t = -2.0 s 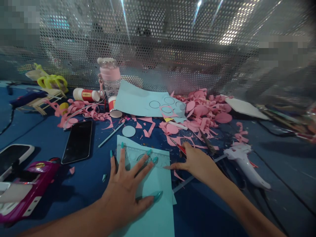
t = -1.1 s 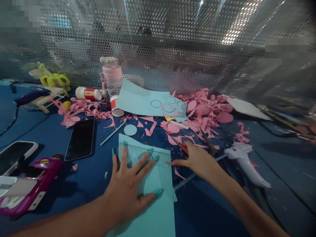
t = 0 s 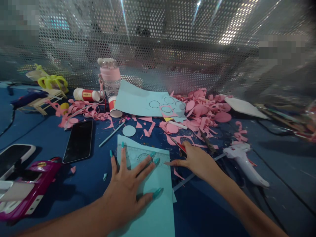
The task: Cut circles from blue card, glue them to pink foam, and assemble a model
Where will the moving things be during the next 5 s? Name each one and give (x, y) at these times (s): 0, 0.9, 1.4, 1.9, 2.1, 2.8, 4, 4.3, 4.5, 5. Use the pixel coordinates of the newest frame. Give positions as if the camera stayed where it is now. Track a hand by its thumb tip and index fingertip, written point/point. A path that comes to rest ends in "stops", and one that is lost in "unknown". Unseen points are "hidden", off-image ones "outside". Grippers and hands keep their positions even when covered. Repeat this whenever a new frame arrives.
red craft knife: (180, 147) (166, 145) (148, 147) (147, 147) (147, 146) (157, 149) (177, 153) (179, 154) (179, 155) (186, 157)
right hand: (169, 159)/(181, 151) (164, 152)/(155, 137) (150, 151)/(136, 143) (148, 149)/(132, 144) (148, 149)/(132, 144) (156, 152)/(141, 146) (180, 156)/(162, 148) (181, 156)/(162, 148) (181, 156)/(163, 149) (190, 159)/(173, 150)

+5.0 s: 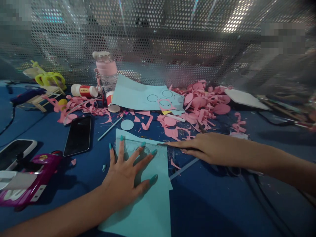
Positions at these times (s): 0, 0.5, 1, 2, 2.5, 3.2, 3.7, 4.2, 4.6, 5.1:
red craft knife: (183, 147) (212, 153) (181, 124) hidden hidden (194, 143) stops
flat blue card strip: hidden (155, 138) (155, 138) (146, 132) (153, 128) (152, 123) (151, 123) (151, 122) (152, 123) (151, 131)
left hand: (149, 179)/(153, 154) (149, 179)/(153, 155) (150, 182)/(155, 158) (140, 137)/(143, 134) (137, 141)/(131, 146) (120, 122)/(120, 123) (117, 121)/(118, 126) (114, 119)/(112, 122) (114, 120)/(114, 123) (128, 132)/(129, 119)
right hand: (186, 149)/(170, 141) (207, 155)/(189, 141) (180, 126)/(185, 114) (160, 140)/(170, 142) (183, 117)/(191, 134) (187, 120)/(190, 128) (187, 118)/(189, 127) (188, 118)/(189, 128) (188, 117)/(189, 127) (175, 125)/(180, 115)

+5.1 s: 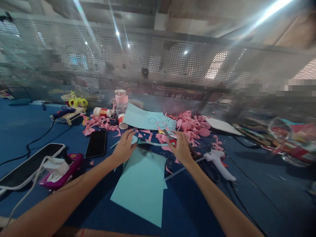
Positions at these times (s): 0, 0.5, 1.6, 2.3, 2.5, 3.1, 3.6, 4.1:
large blue card sheet: (143, 182) (143, 182) (142, 184) (140, 158) (140, 154) (143, 157) stops
flat blue card strip: (151, 143) (149, 145) hidden hidden hidden (150, 141) (146, 138) (144, 140)
thin blue card stick: (115, 145) (115, 145) hidden hidden hidden (145, 154) (138, 142) (126, 143)
left hand: (135, 142)/(136, 133) (142, 156)/(145, 143) (133, 136)/(132, 130) (121, 136)/(120, 132) (121, 136)/(123, 134) (145, 144)/(143, 144) (138, 134)/(137, 134) (127, 132)/(126, 137)
right hand: (168, 139)/(171, 132) (156, 147)/(154, 137) (161, 158)/(155, 147) (144, 165)/(143, 149) (146, 154)/(145, 149) (153, 145)/(152, 146) (154, 147)/(153, 148) (163, 145)/(161, 146)

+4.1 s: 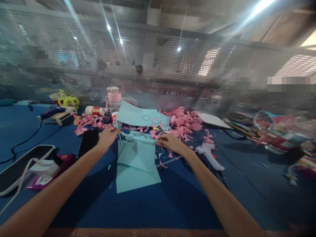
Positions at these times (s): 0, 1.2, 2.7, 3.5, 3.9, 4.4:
flat blue card strip: (138, 137) (137, 110) (139, 130) (137, 121) (142, 125) (142, 126)
dark blue-handled scissors: (192, 156) (192, 156) (210, 161) (162, 136) stops
left hand: (121, 130)/(120, 135) (136, 115)/(134, 115) (147, 128)/(144, 129) (139, 120)/(138, 122) (144, 125)/(144, 127) (144, 127)/(143, 129)

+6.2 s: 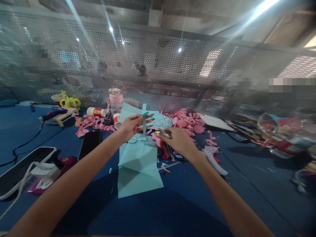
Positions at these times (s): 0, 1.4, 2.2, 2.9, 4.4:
flat blue card strip: (144, 120) (149, 131) (138, 121) (150, 135) (138, 148)
dark blue-handled scissors: (169, 142) (178, 146) stops
left hand: (145, 117)/(144, 118) (153, 129)/(151, 134) (142, 122)/(141, 121) (153, 135)/(149, 137) (145, 143)/(142, 148)
right hand: (160, 134)/(164, 135) (152, 132)/(153, 136) (145, 141)/(148, 136) (156, 140)/(157, 141) unknown

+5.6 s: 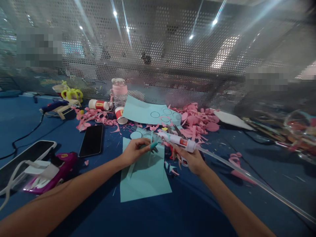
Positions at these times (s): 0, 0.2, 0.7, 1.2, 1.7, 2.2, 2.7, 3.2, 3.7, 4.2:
thin blue card stick: (151, 146) (151, 146) (150, 147) (151, 148) (150, 150) (149, 152) (149, 153) (149, 154) (150, 150) (152, 141)
white hot glue gun: (182, 143) (182, 143) (182, 144) (182, 143) (183, 143) (182, 143) (183, 143) (184, 142) (200, 138) (200, 151)
right hand: (174, 145)/(169, 147) (174, 145)/(171, 149) (175, 147)/(172, 151) (176, 148)/(168, 147) (177, 148)/(168, 148) (177, 148)/(172, 152) (177, 147)/(173, 152) (180, 146)/(174, 150) (204, 145)/(204, 139) (155, 160)/(155, 152)

